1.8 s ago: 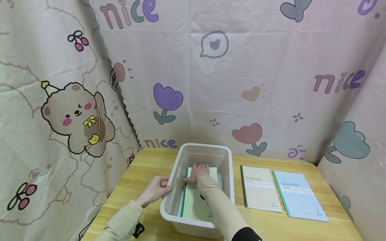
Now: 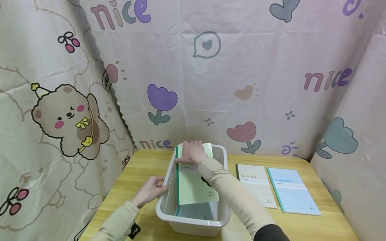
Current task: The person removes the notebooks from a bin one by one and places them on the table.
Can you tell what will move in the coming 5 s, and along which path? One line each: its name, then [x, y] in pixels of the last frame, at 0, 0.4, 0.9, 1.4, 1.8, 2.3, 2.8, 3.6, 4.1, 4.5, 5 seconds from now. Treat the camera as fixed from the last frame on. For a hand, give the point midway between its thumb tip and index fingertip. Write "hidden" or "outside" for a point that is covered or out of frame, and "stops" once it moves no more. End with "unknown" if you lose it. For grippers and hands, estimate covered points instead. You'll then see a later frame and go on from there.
green notebook: [197, 175] [203, 155] [250, 157] [266, 193] [260, 196] stops
light blue notebook: [195, 210] [195, 210] [195, 210] [195, 210] [195, 210] [195, 210] [195, 210] [195, 210] [184, 189] stops
right hand: [177, 155] [183, 134] [231, 136] [246, 173] [241, 170] [220, 145] [189, 150] [183, 177] [183, 183] stops

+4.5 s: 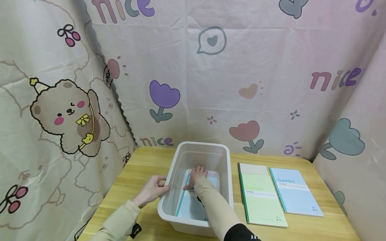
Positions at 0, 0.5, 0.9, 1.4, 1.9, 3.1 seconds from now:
light blue notebook: [195, 197] [195, 197] [196, 193] [200, 185] [206, 172] [287, 180]
right hand: [185, 183] [184, 181] [182, 176] [184, 167] [186, 153] [265, 160]

